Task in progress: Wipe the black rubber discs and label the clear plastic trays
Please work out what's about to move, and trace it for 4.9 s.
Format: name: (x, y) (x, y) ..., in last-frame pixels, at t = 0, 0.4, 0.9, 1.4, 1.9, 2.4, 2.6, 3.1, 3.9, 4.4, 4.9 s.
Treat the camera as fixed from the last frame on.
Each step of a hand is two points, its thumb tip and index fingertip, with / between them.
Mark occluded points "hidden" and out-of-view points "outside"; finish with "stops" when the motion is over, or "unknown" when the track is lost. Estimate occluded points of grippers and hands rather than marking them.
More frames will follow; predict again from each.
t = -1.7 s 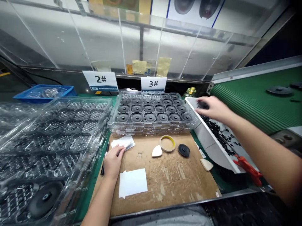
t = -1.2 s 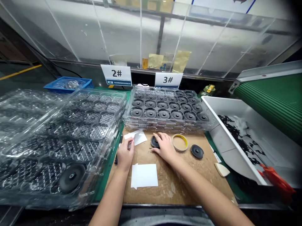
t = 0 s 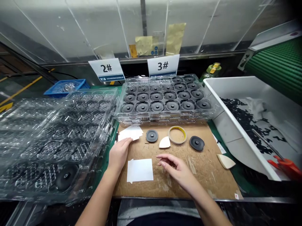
white tape roll with yellow core: (177, 134) (177, 134) (177, 134) (177, 134) (177, 134) (170, 135) (167, 161) (158, 188) (156, 211) (155, 210) (154, 191)
left hand: (128, 144)/(133, 140) (135, 140)/(137, 135) (137, 140)/(138, 134) (137, 138)/(140, 130) (139, 135)/(137, 131) (147, 149)/(146, 139) (159, 163)/(158, 148) (141, 193)/(146, 193) outside (144, 224)/outside (148, 212)/(154, 213)
right hand: (161, 162)/(156, 158) (164, 160)/(159, 156) (169, 140)/(164, 137) (174, 141)/(168, 138) (175, 142)/(169, 137) (177, 143)/(176, 135) (178, 166)/(173, 149) (172, 184)/(161, 175) (168, 198)/(155, 189) (163, 202)/(154, 190) (167, 175)/(158, 170)

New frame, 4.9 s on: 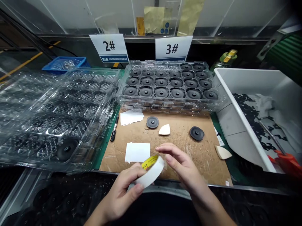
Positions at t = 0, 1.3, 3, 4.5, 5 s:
white tape roll with yellow core: (151, 171) (148, 154) (132, 133) (124, 131) (124, 131)
strip of white tape: hidden (158, 158) (193, 153) (161, 151) (164, 160)
left hand: (144, 186)/(149, 188) (151, 170)/(155, 170) (131, 139)/(133, 148) (156, 155)/(161, 155) (160, 164)/(159, 148)
right hand: (166, 156)/(157, 152) (169, 157)/(171, 139) (206, 163)/(207, 166) (176, 147)/(180, 131) (173, 153)/(169, 153)

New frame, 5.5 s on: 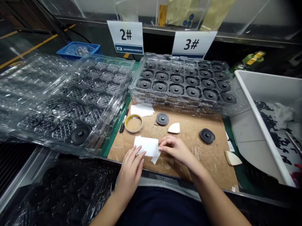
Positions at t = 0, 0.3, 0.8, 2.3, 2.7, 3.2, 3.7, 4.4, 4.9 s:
stack of white paper labels: (146, 146) (146, 146) (146, 145) (146, 146) (146, 146) (146, 146) (146, 146) (147, 163) (140, 174)
strip of white tape: (157, 156) (155, 150) (156, 148) (156, 149) (156, 149) (156, 149) (156, 149) hidden hidden
left hand: (143, 162)/(147, 153) (148, 162)/(152, 154) (147, 163)/(152, 154) (147, 163)/(151, 154) (147, 163)/(154, 152) (147, 163)/(154, 153) (147, 162)/(154, 153) (146, 178)/(152, 170) (132, 186)/(132, 170)
right hand: (160, 148)/(161, 150) (157, 143)/(157, 144) (158, 140)/(159, 141) (157, 141)/(157, 142) (156, 141)/(157, 142) (154, 142)/(157, 143) (154, 139)/(158, 132) (163, 148)/(163, 146) (168, 168)/(152, 164)

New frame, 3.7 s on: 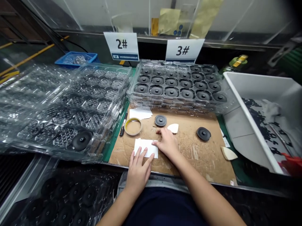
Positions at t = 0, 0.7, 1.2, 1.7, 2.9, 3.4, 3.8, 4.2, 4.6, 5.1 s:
white tape roll with yellow core: (134, 127) (134, 127) (134, 127) (134, 127) (134, 127) (134, 124) (124, 129) (127, 130) stops
stack of white paper labels: (146, 148) (149, 164) (142, 174) (149, 153) (155, 140) (155, 141) (154, 143) (151, 147) stops
left hand: (148, 163)/(154, 154) (148, 179)/(154, 171) (135, 187)/(134, 171) (146, 162)/(144, 152) (151, 154)/(157, 144) (138, 128)/(142, 122) (140, 126)/(142, 118) (146, 121)/(146, 117) (146, 120)/(147, 116) (145, 116)/(144, 114)
right hand: (154, 141)/(157, 133) (163, 149)/(163, 147) (168, 166)/(153, 164) (163, 162)/(161, 155) (162, 148)/(156, 142) (157, 153)/(151, 144) (157, 154)/(149, 149) (156, 157)/(148, 153) (161, 158)/(152, 154) (168, 152)/(160, 149)

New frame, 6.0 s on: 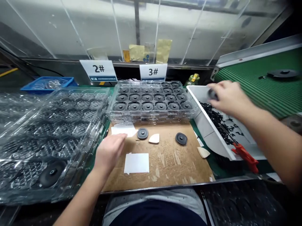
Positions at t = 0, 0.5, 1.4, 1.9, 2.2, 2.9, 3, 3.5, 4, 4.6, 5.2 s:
black rubber disc: (213, 95) (165, 130) stops
white tape roll with yellow core: (108, 150) (108, 150) (108, 150) (109, 150) (102, 151) (120, 149) (114, 151) (98, 155) (94, 159) (110, 158) (133, 160)
white printed paper label: (125, 131) (138, 161) (134, 154) (136, 155) (133, 156) (137, 150) (135, 154) (124, 151) (116, 148) (115, 135) (115, 135)
stack of white paper labels: (137, 163) (137, 163) (137, 163) (129, 161) (130, 163) (132, 160) (130, 161) (120, 156) (110, 153) (115, 147) (115, 147)
left hand: (124, 142)/(127, 136) (139, 174)/(143, 167) (135, 166)/(137, 159) (113, 160)/(114, 157) (103, 159)/(104, 156) (123, 156)/(122, 151) (118, 156)/(116, 152) (101, 161)/(99, 156) (96, 167)/(95, 161) (119, 170)/(119, 159) (133, 168)/(136, 174)
right hand: (203, 101)/(208, 90) (164, 135)/(160, 125) (144, 162)/(139, 158) (135, 167)/(133, 162) (128, 173)/(127, 160) (135, 165)/(129, 161) (135, 165)/(129, 162) (117, 160)/(115, 160) (113, 156)/(109, 157) (122, 161)/(113, 154) (145, 158)/(142, 158)

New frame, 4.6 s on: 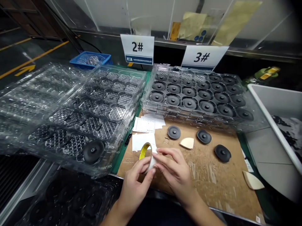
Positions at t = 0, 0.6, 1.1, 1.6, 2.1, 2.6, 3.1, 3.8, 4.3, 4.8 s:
white tape roll with yellow core: (148, 156) (170, 165) (179, 169) (176, 168) (158, 156) (191, 161) stops
white printed paper label: (144, 126) (144, 126) (144, 126) (144, 126) (144, 126) (144, 126) (147, 125) (147, 126) (151, 134) (148, 122)
strip of white tape: hidden (179, 170) (191, 174) (191, 177) (288, 201) (216, 172) (204, 165) (195, 165) (148, 154) (146, 143)
left hand: (154, 171)/(154, 159) (170, 175)/(170, 181) (186, 183)/(191, 190) (183, 178)/(186, 191) (162, 161)/(165, 173) (204, 183)/(200, 172) (143, 122)/(146, 117) (139, 133)/(141, 129) (143, 133)/(145, 130) (133, 135)/(137, 129)
right hand: (160, 164)/(154, 154) (189, 171)/(187, 170) (199, 171)/(202, 162) (208, 178)/(202, 178) (281, 202)/(290, 203) (227, 177)/(228, 172) (213, 170)/(211, 163) (205, 166)/(204, 151) (154, 150)/(149, 145) (151, 139)/(148, 135)

